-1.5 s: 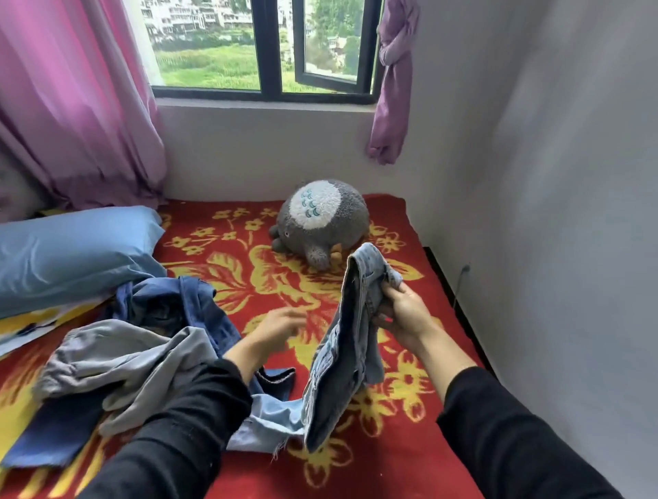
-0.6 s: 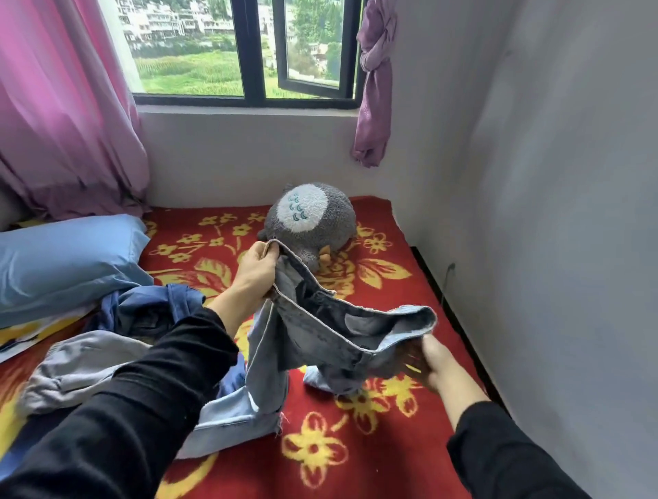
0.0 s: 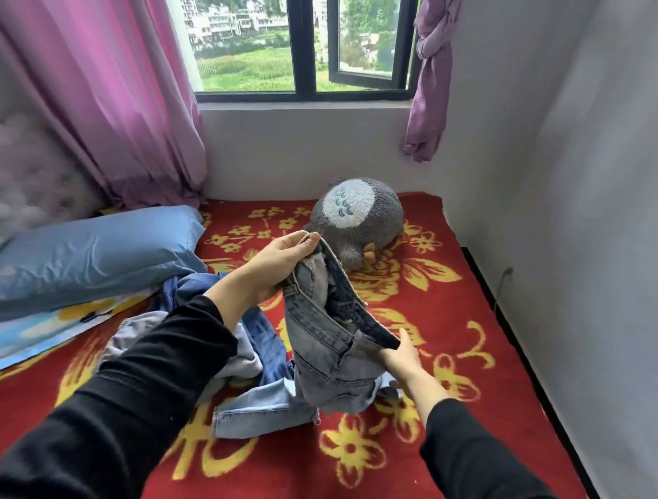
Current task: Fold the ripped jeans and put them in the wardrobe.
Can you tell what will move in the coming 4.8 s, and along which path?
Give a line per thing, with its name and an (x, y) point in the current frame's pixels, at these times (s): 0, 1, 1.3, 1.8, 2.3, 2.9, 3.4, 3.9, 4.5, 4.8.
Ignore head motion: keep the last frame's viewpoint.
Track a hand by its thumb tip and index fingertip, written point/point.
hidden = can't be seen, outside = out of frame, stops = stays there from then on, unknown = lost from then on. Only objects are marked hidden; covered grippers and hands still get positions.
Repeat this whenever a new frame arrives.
light blue ripped jeans: (329, 350) (369, 140) (351, 285) (353, 278) (355, 323) (365, 405) (366, 403) (362, 399) (338, 402) (322, 389)
left hand: (321, 238)/(322, 250) (258, 108)/(274, 82) (272, 318)/(277, 324) (280, 232)/(291, 221) (286, 355)/(300, 345) outside (401, 475)/(403, 471) outside/(436, 487) (323, 484)/(314, 477) (288, 496)/outside
right hand: (375, 347)/(396, 330) (516, 125)/(515, 118) (446, 311)/(449, 322) (433, 234)/(431, 240) (431, 336)/(432, 335) outside (452, 432)/(452, 428) (433, 416)/(433, 411) (339, 385)/(335, 378) (309, 415)/(310, 402)

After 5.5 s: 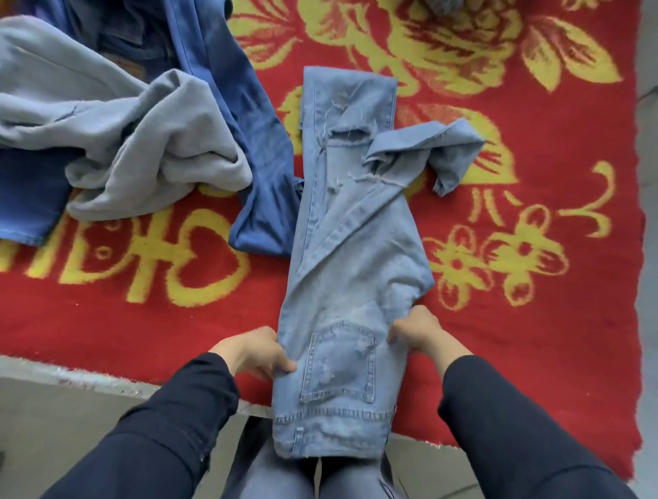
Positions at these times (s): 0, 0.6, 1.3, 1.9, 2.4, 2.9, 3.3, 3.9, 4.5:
light blue ripped jeans: (350, 262) (356, 234) (354, 205) (362, 216) (355, 214) (365, 200) (365, 182) (354, 186) (351, 157)
left hand: (291, 369)/(287, 364) (315, 149)/(313, 139) (325, 45)/(321, 48) (356, 103)/(353, 89) (357, 82)/(331, 62) (408, 107)/(400, 106) (378, 96)/(384, 105) (367, 133)/(347, 121) (329, 74)/(332, 63)
right hand: (392, 335)/(397, 332) (402, 141)/(401, 138) (388, 53)/(394, 59) (454, 97)/(450, 100) (428, 133)/(443, 145) (471, 87)/(473, 97) outside (368, 58)/(371, 72) outside

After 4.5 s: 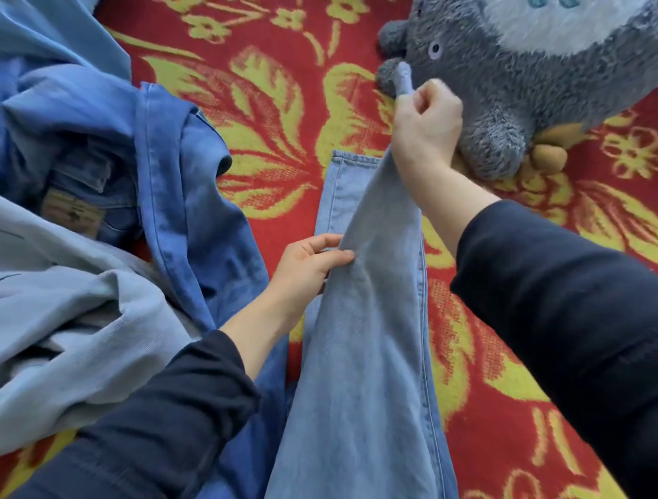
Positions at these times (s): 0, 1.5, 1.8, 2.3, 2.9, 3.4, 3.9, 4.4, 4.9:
light blue ripped jeans: (370, 360) (363, 360) (360, 398) (354, 468) outside outside outside (393, 427) (379, 403)
left hand: (351, 257)/(358, 247) (322, 261)/(323, 270) (337, 298)/(322, 278) outside outside outside outside (332, 268)/(330, 280) (357, 454)/(357, 388)
right hand: (402, 91)/(408, 111) (415, 207)/(425, 201) (403, 328)/(424, 338) outside outside outside outside (470, 310)/(468, 324) (401, 450)/(414, 389)

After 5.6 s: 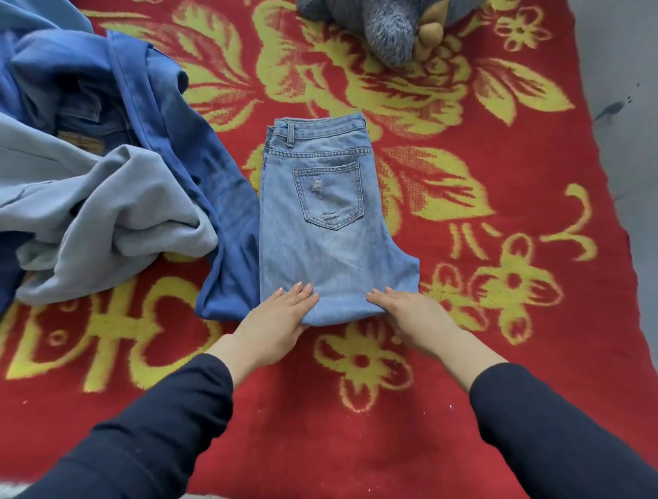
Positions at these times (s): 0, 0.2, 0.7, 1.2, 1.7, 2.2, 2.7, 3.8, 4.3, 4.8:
light blue ripped jeans: (331, 226) (339, 274) (365, 313) (355, 291) (356, 302) (363, 352) outside hidden outside outside
left hand: (307, 316)/(318, 288) (322, 365)/(313, 372) (333, 317)/(313, 322) (324, 218)/(324, 214) (341, 262)/(328, 235) (316, 337)/(314, 321) outside unknown
right hand: (393, 307)/(366, 288) (395, 357)/(411, 363) (408, 318)/(420, 319) (383, 239)/(390, 225) (380, 272)/(382, 256) (405, 330)/(408, 318) outside unknown

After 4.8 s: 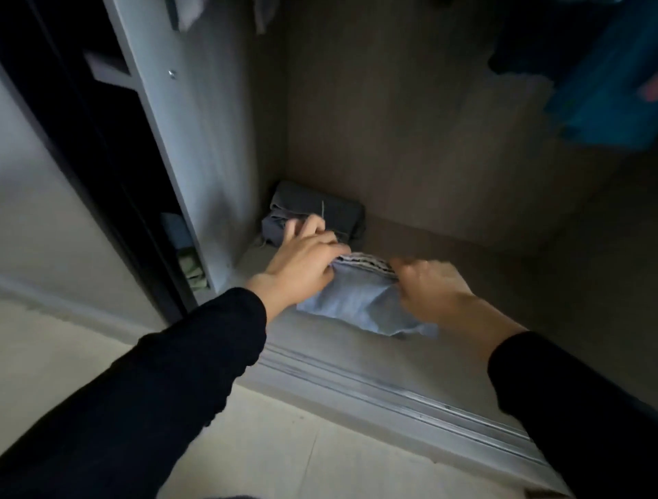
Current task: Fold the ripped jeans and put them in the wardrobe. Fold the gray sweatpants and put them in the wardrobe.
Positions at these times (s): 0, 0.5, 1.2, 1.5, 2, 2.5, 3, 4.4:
light blue ripped jeans: (358, 296) (387, 308) (405, 268) (398, 251) (399, 245) (399, 245) (399, 245) hidden
left hand: (329, 264)/(349, 246) (354, 333)/(369, 326) (374, 289)/(385, 280) (365, 284)/(362, 284) (355, 303)/(364, 284) (508, 321)/(491, 311) unknown
right hand: (401, 286)/(395, 264) (413, 352)/(403, 341) (428, 311)/(424, 294) (409, 301)/(416, 271) (405, 315)/(413, 287) (574, 392)/(575, 340) unknown

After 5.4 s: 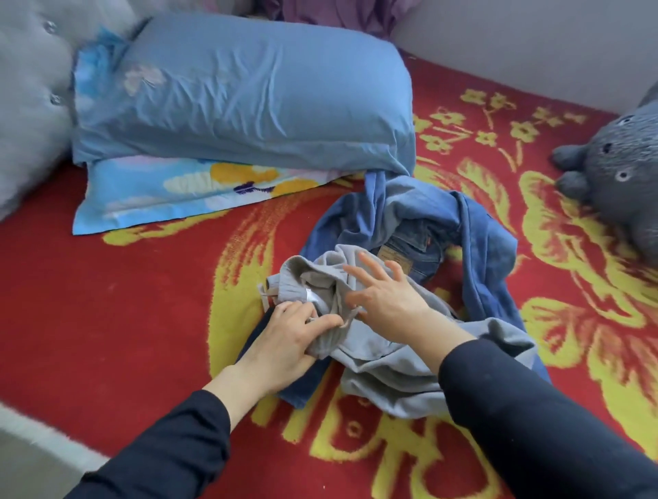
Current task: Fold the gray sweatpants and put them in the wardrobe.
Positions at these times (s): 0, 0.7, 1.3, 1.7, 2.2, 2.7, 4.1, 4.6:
gray sweatpants: (375, 340) (476, 405) outside outside outside outside (630, 478) (606, 494)
left hand: (309, 349)/(336, 320) (401, 412)/(403, 397) unknown
right hand: (350, 311)/(343, 305) outside unknown

